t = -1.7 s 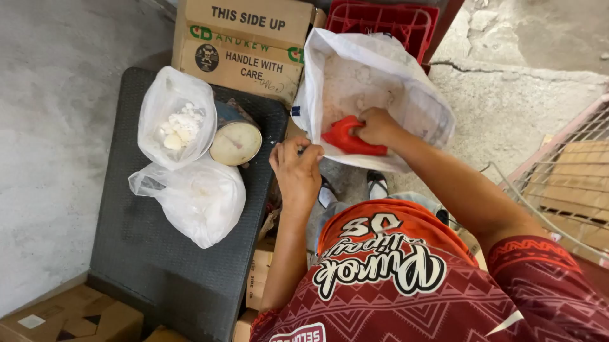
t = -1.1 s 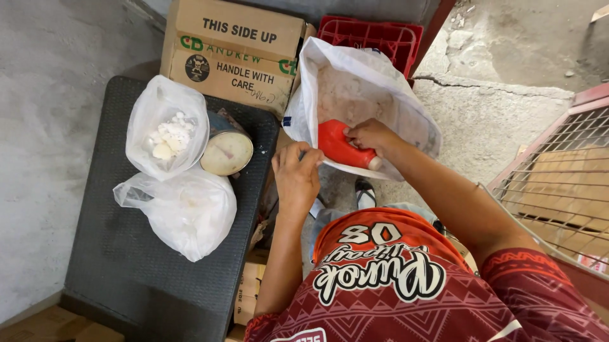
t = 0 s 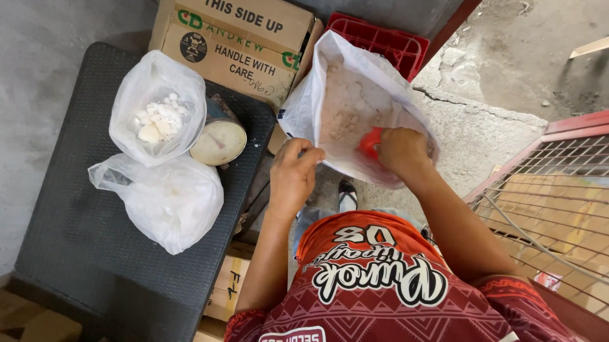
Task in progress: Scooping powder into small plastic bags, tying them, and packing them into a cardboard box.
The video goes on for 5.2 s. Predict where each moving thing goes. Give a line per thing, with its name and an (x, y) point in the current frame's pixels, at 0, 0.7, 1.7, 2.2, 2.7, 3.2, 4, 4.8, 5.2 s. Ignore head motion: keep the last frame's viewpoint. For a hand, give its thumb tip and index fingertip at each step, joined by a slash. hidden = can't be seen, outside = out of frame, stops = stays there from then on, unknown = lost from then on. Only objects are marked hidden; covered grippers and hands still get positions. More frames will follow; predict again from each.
red plastic scoop: (371, 143) (367, 120) (351, 105) (362, 128) (363, 120) (223, 136) (126, 108) (108, 107) (102, 96)
left hand: (314, 162)/(321, 155) (313, 161)/(321, 155) (319, 157)/(324, 150) (324, 158)/(324, 146) (289, 144)/(276, 126) (140, 158)/(124, 148) (114, 119)/(105, 107) (119, 138)/(94, 119) (89, 158)/(54, 145)
right hand: (375, 149)/(389, 146) (376, 132)/(381, 127) (358, 116)/(365, 107) (378, 143)/(387, 134) (389, 145)/(403, 142) (248, 150)/(260, 138) (142, 103)/(140, 100) (124, 102)/(125, 105) (126, 100)/(125, 87)

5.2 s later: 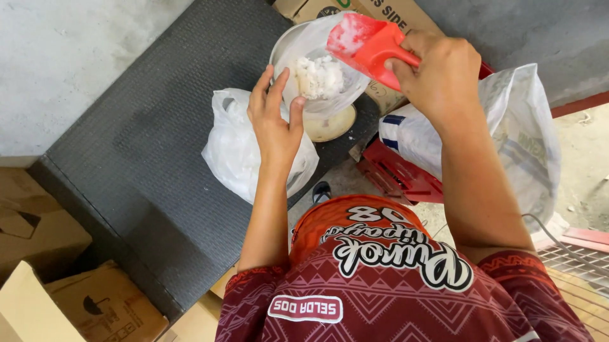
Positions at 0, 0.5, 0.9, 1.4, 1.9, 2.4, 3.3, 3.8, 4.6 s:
red plastic scoop: (371, 49) (426, 72) (495, 96) (590, 140) (594, 185) (519, 149) (505, 138) (492, 152) (590, 203)
left hand: (301, 99)/(286, 72) (364, 108)/(358, 80) (443, 145)/(451, 116) (521, 175)/(539, 150) (523, 191)/(543, 169) (525, 196)/(542, 173) (526, 190)/(542, 178) (528, 190)/(546, 180) (540, 187)/(560, 164)
right hand: (393, 65)/(407, 54) (455, 94)/(470, 83) (521, 121)/(535, 114) outside (608, 212)/outside (520, 165)/(531, 159) (505, 154)/(510, 149) (494, 161)/(500, 154) outside

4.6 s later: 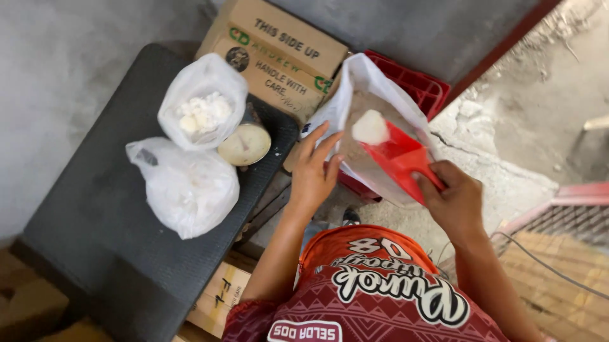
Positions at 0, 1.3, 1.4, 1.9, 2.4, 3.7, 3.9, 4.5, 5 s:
red plastic scoop: (400, 160) (155, 94) (149, 94) (152, 85) (144, 70) (204, 79) (268, 78) (377, 119) (342, 140)
small clear plastic bag of white powder: (203, 105) (184, 99) (184, 99) (191, 98) (192, 97) (201, 92) stops
left hand: (340, 156)/(340, 134) (162, 134)/(149, 117) (161, 131)/(148, 116) (157, 125)/(135, 113) (156, 127)/(131, 113) (193, 134)/(173, 112) (236, 134)/(219, 109) (336, 148)/(331, 119) (285, 153)/(277, 132)
right hand: (419, 176)/(428, 171) (180, 98)/(184, 87) (176, 96)/(175, 84) (179, 88)/(178, 83) (175, 73)/(174, 66) (242, 87)/(246, 80) (306, 95)/(309, 89) (401, 132)/(410, 125) (353, 143)/(355, 131)

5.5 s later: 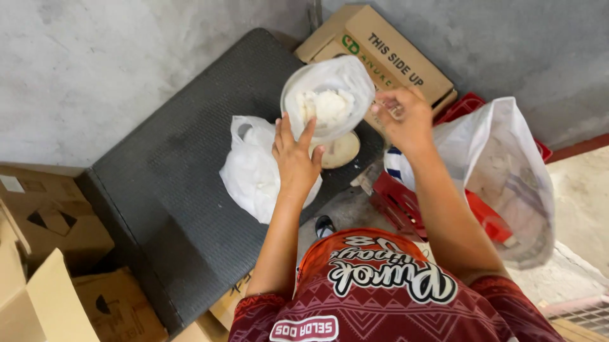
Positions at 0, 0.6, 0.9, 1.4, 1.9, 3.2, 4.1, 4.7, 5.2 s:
small clear plastic bag of white powder: (328, 99) (325, 107) (321, 105) (317, 109) (321, 102) (320, 124) (331, 121) (328, 120) (330, 125)
left hand: (321, 148)/(313, 119) (278, 127)/(272, 125) (267, 110)/(261, 103) (321, 146)/(263, 89) (266, 108)/(260, 101) (284, 96)/(282, 77) (325, 106)/(328, 99) (320, 109)/(317, 118) (316, 111)/(315, 110)
right hand: (376, 108)/(380, 97) (347, 55)/(352, 54) (354, 48)/(358, 49) (333, 122)/(326, 47) (340, 51)/(334, 39) (309, 116)/(305, 105) (325, 111)/(323, 110) (331, 112)/(330, 98) (339, 121)/(329, 114)

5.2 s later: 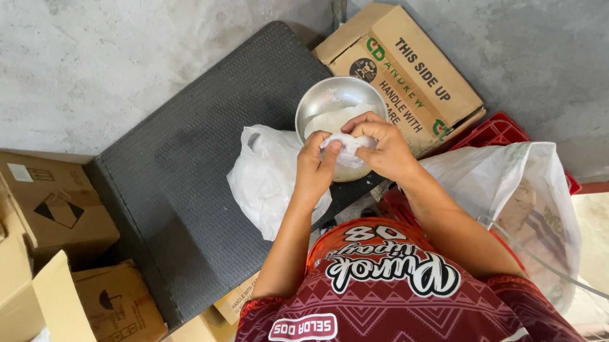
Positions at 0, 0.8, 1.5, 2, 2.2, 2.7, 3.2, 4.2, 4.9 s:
small clear plastic bag of white powder: (343, 136) (338, 126) (342, 113) (344, 113) (344, 114) (344, 115) (343, 116) (344, 117) (343, 125)
left hand: (339, 142)/(336, 139) (288, 120)/(289, 125) (344, 155)/(332, 105) (343, 153)/(333, 106) (343, 152)/(332, 107) (342, 152)/(332, 110) (341, 154)/(335, 117) (341, 152)/(336, 117) (333, 141)/(324, 110)
right hand: (360, 151)/(351, 144) (375, 137)/(370, 132) (350, 145)/(339, 105) (352, 148)/(340, 107) (351, 151)/(340, 108) (350, 151)/(339, 109) (349, 150)/(340, 111) (352, 148)/(341, 113) (358, 147)/(351, 105)

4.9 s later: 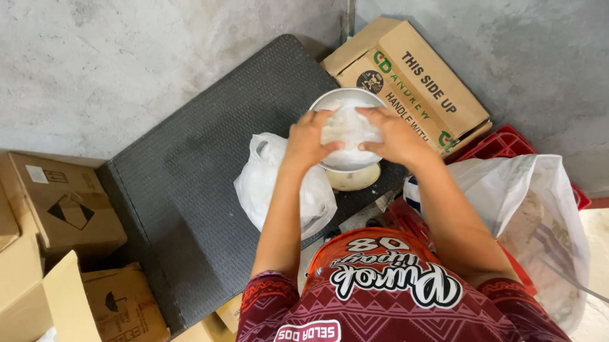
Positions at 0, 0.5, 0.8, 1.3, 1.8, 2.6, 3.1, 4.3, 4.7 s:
small clear plastic bag of white powder: (348, 130) (352, 133) (349, 132) (352, 131) (352, 129) (302, 167) (238, 277) outside outside
left hand: (338, 146)/(330, 116) (323, 132)/(325, 126) (309, 121)/(310, 120) (313, 127)/(310, 120) (344, 154)/(341, 118) (292, 187)/(287, 171) (231, 298)/(220, 290) outside outside
right hand: (363, 152)/(357, 111) (386, 148)/(386, 131) (389, 142)/(387, 135) (399, 130)/(394, 122) (363, 159)/(349, 118) (325, 155)/(297, 151) (245, 253)/(223, 265) outside outside

